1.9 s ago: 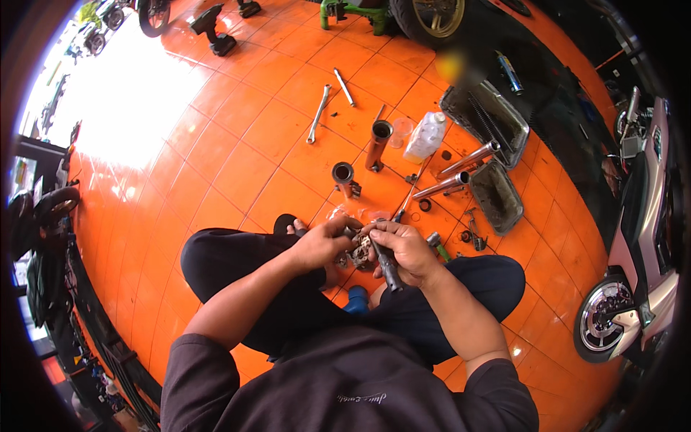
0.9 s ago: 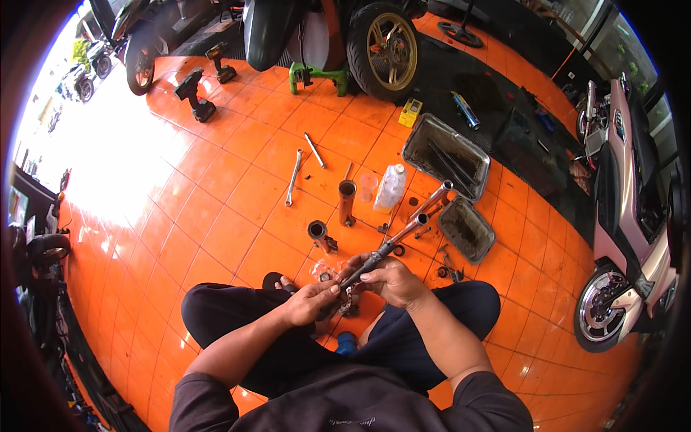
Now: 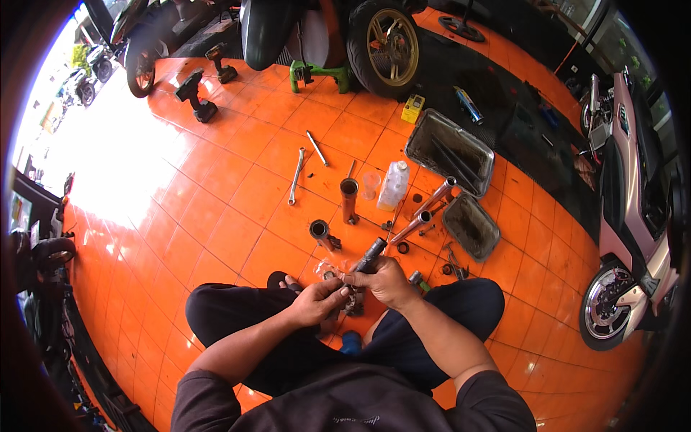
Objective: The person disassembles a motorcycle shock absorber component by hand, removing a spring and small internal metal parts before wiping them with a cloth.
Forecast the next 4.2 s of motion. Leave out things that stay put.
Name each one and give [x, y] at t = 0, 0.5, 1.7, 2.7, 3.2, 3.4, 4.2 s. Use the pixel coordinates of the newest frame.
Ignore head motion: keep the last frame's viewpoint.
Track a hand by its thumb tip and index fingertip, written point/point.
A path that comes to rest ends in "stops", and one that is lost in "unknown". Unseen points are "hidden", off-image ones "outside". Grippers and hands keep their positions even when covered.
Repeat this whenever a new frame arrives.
dark metal socket driver with extension: [363, 265] [364, 279] [364, 299] [365, 301] [358, 318] [328, 289] [290, 311]
left hand: [344, 289]/[352, 289] [345, 300]/[339, 299] [343, 317]/[341, 311] [341, 322]/[338, 310] [333, 300]/[330, 280] [273, 255]/[284, 238] [281, 233]/[331, 230]
right hand: [347, 277]/[348, 274] [391, 270]/[383, 261] [383, 301]/[385, 286] [385, 300]/[388, 291] [359, 328]/[365, 318] [345, 318]/[353, 308] [315, 341]/[321, 342]

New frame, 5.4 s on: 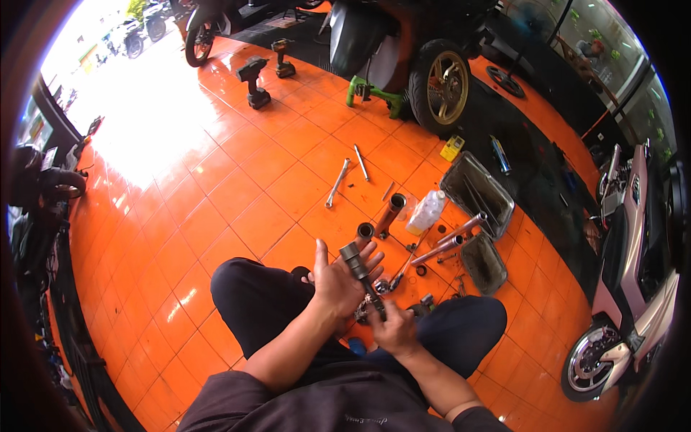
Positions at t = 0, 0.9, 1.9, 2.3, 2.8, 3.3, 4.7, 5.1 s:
dark metal socket driver with extension: [363, 279] [346, 295] [368, 281] [386, 243] [371, 227] [370, 227] [334, 205] [358, 211]
green-handled hammer: [428, 304] [428, 304] [428, 304] [428, 304] [428, 304] [428, 304] [468, 345] [491, 328]
left hand: [321, 243]/[367, 239] [320, 244]/[358, 240] [317, 243]/[357, 239] [339, 238]/[335, 232] [380, 243]/[366, 221] [380, 241]/[369, 222] [359, 214]/[357, 219] [374, 217]/[366, 227]
right hand: [370, 309]/[376, 306] [364, 313]/[375, 312] [363, 311]/[372, 304] [398, 259]/[406, 258] [381, 226]/[390, 220] [377, 219]/[385, 212] [430, 329]/[437, 324] [480, 348]/[482, 349]

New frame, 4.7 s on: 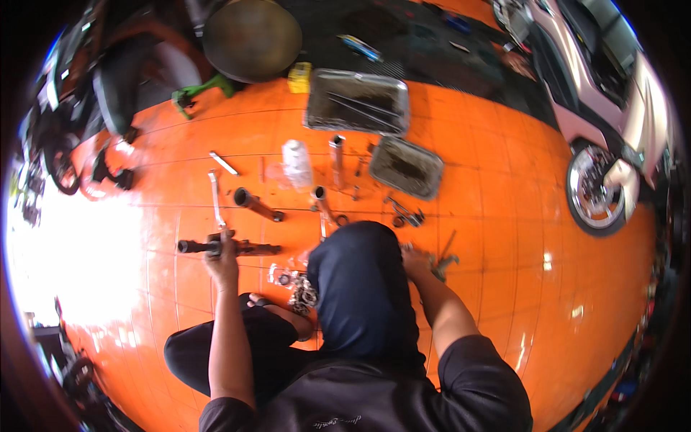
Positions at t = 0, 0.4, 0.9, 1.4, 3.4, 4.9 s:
dark metal socket driver with extension: [199, 247] [225, 231] [234, 222] [238, 221] [237, 224] [237, 234]
green-handled hammer: [441, 266] [425, 271] [133, 286] hidden hidden hidden
metal fork outer tube: [248, 248] [244, 253] [235, 249] [235, 252] [233, 250] [248, 259]
left hand: [225, 234]/[229, 238] [240, 225]/[241, 238] [245, 219]/[244, 227] [244, 226]/[242, 235] [245, 224]/[243, 236] [260, 243]/[244, 239]
right hand: [398, 264]/[403, 253] [451, 268]/[456, 265] [254, 244]/[257, 219] [77, 142]/[105, 160] [168, 163]/[177, 141] [421, 284]/[422, 291]

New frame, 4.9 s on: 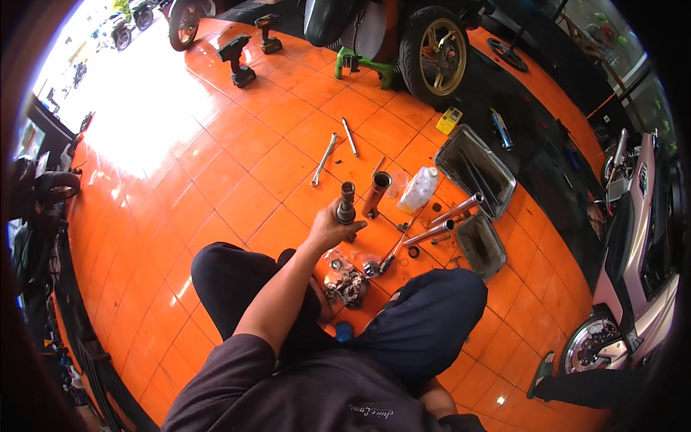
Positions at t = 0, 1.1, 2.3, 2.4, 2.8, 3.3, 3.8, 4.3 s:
dark metal socket driver with extension: [347, 202] [405, 211] [369, 231] stops
black ring seal: [336, 264] [336, 264] [336, 264] [336, 264] [336, 264] [337, 265] [320, 265] [324, 250]
small clear plastic bag: [333, 258] [333, 258] [333, 258] [333, 258] [333, 258] [334, 258] [313, 261] [329, 244]
left hand: [363, 224]/[349, 210] [369, 229]/[353, 200] [257, 222]/[248, 205] [265, 217]/[256, 200] [267, 221]/[259, 204] [299, 270]/[290, 258] [313, 267]/[303, 261] [318, 244]/[317, 247]
right hand: [430, 339]/[425, 345] [388, 210]/[393, 206] [392, 274]/[394, 276] [392, 277]/[394, 278] [379, 276]/[383, 279] [336, 271]/[342, 266] [321, 273]/[327, 268] [321, 256]/[315, 251]

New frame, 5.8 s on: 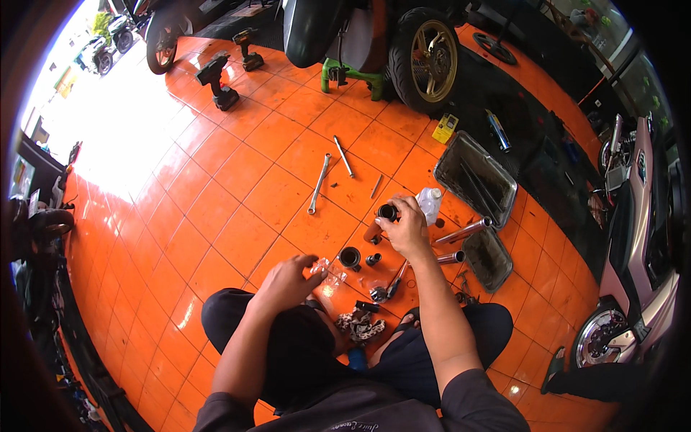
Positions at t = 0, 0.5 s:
left hand: [325, 273]/[315, 260] [370, 226]/[371, 198]

